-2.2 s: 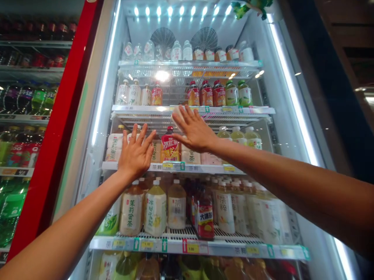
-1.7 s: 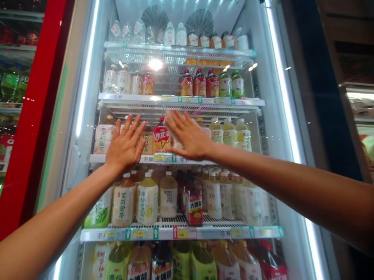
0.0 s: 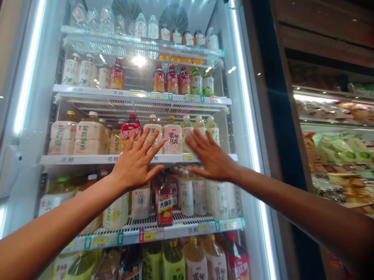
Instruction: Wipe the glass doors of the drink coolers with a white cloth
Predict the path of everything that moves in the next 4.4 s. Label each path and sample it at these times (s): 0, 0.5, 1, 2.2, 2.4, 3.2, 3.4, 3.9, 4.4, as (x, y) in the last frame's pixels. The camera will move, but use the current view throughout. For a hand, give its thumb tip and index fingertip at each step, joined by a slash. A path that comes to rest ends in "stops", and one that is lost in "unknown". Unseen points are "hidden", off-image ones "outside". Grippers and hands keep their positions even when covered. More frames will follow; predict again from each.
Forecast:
white cloth: (196, 143) (168, 120) (91, 166) (182, 165) (229, 148) (200, 183) (201, 164) (123, 195) (97, 169)
left hand: (162, 168)/(166, 142) (120, 176)/(118, 146) (77, 186)/(70, 153) (143, 189)/(140, 155) (159, 188)/(158, 156) (165, 195)/(165, 163) (150, 203)/(149, 170) (97, 211)/(86, 176) (59, 220)/(41, 184)
right hand: (187, 173)/(187, 138) (147, 160)/(151, 122) (95, 191)/(83, 153) (181, 186)/(180, 150) (204, 166)/(219, 138) (194, 208)/(197, 171) (178, 200)/(186, 165) (123, 226)/(116, 180) (67, 221)/(75, 173)

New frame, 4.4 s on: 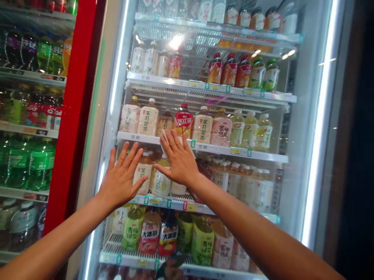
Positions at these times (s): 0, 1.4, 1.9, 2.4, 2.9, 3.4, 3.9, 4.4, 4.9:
white cloth: (170, 145) (286, 197) (253, 212) (209, 197) (182, 220) (207, 235) (259, 215) (267, 203) (253, 198)
left hand: (148, 176)/(143, 149) (222, 205)/(221, 179) (230, 207)/(230, 180) (186, 210)/(182, 185) (169, 220)/(166, 196) (179, 236)/(177, 212) (220, 239)/(222, 214) (222, 234)/(223, 213) (219, 232)/(224, 214)
right hand: (150, 178)/(154, 146) (252, 204)/(281, 188) (234, 220)/(253, 194) (191, 232)/(196, 200) (183, 250)/(174, 217) (205, 255)/(198, 225) (233, 228)/(254, 209) (244, 218)/(268, 203) (232, 217)/(249, 198)

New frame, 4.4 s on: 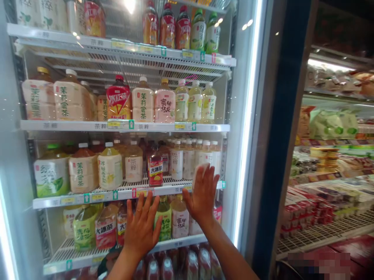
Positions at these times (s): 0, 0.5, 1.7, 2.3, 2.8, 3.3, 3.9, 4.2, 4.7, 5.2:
white cloth: (201, 177) (187, 175) (147, 205) (118, 171) (130, 171) (152, 168) (173, 200) (212, 169) (237, 166) (208, 152)
left hand: (163, 217)/(159, 198) (159, 216)/(159, 198) (106, 213)/(100, 196) (100, 205)/(93, 190) (100, 205)/(93, 190) (99, 205)/(93, 190) (139, 210)/(140, 192) (172, 205)/(179, 188) (179, 207)/(185, 190) (167, 215)/(172, 197)
right hand: (182, 196)/(200, 177) (169, 198)/(183, 176) (134, 210)/(142, 190) (101, 193)/(108, 169) (110, 197)/(122, 172) (134, 191)/(147, 170) (156, 208)/(170, 188) (190, 185)/(208, 168) (215, 180)/(234, 164) (187, 172)/(202, 152)

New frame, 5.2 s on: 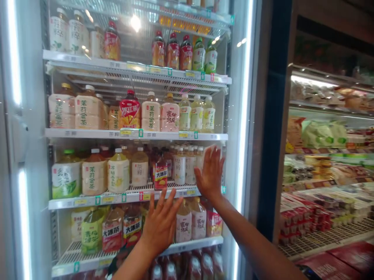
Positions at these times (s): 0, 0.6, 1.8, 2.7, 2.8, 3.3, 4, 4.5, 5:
white cloth: (210, 158) (108, 172) (114, 178) (189, 215) (183, 220) (205, 211) (130, 210) (123, 232) (134, 242)
left hand: (173, 215)/(179, 198) (96, 168)/(91, 150) (86, 203)/(79, 186) (139, 245)/(144, 229) (147, 240)/(153, 224) (152, 242)/(158, 226) (94, 220)/(93, 204) (91, 230)/(89, 216) (109, 259)/(106, 242)
right hand: (191, 176)/(205, 158) (111, 194)/(100, 160) (100, 218)/(101, 181) (171, 237)/(169, 219) (168, 237)/(167, 219) (188, 220)/(200, 203) (121, 233)/(117, 203) (129, 259)/(113, 237) (137, 261)/(128, 238)

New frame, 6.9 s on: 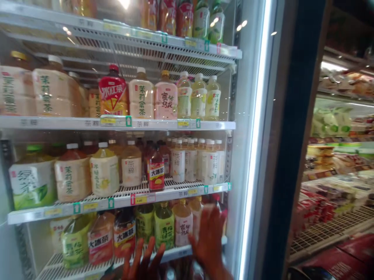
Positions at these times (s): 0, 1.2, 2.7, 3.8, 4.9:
white cloth: (208, 218) (38, 107) (139, 241) (200, 258) (175, 244)
left hand: (159, 258)/(164, 243) (67, 214)/(51, 194) (104, 251)/(95, 233) outside/(113, 266) outside
right hand: (192, 222)/(209, 208) (45, 160)/(24, 113) (140, 267)/(129, 239) (173, 266)/(191, 252) (159, 258)/(167, 239)

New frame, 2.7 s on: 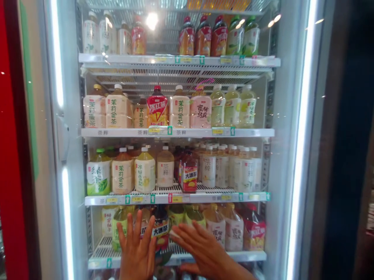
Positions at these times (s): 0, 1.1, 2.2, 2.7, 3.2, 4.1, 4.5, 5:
white cloth: (182, 233) (241, 262) (213, 244) (282, 226) (261, 180) (158, 105) (149, 94) (152, 131)
left hand: (155, 236)/(152, 218) (157, 266)/(159, 251) outside/(174, 270) unknown
right hand: (184, 256)/(176, 229) (212, 265)/(232, 255) (197, 255)/(206, 238) (251, 246)/(277, 230) (235, 203)/(255, 182) (142, 150)/(144, 113) (129, 143)/(132, 106) (151, 159)/(144, 123)

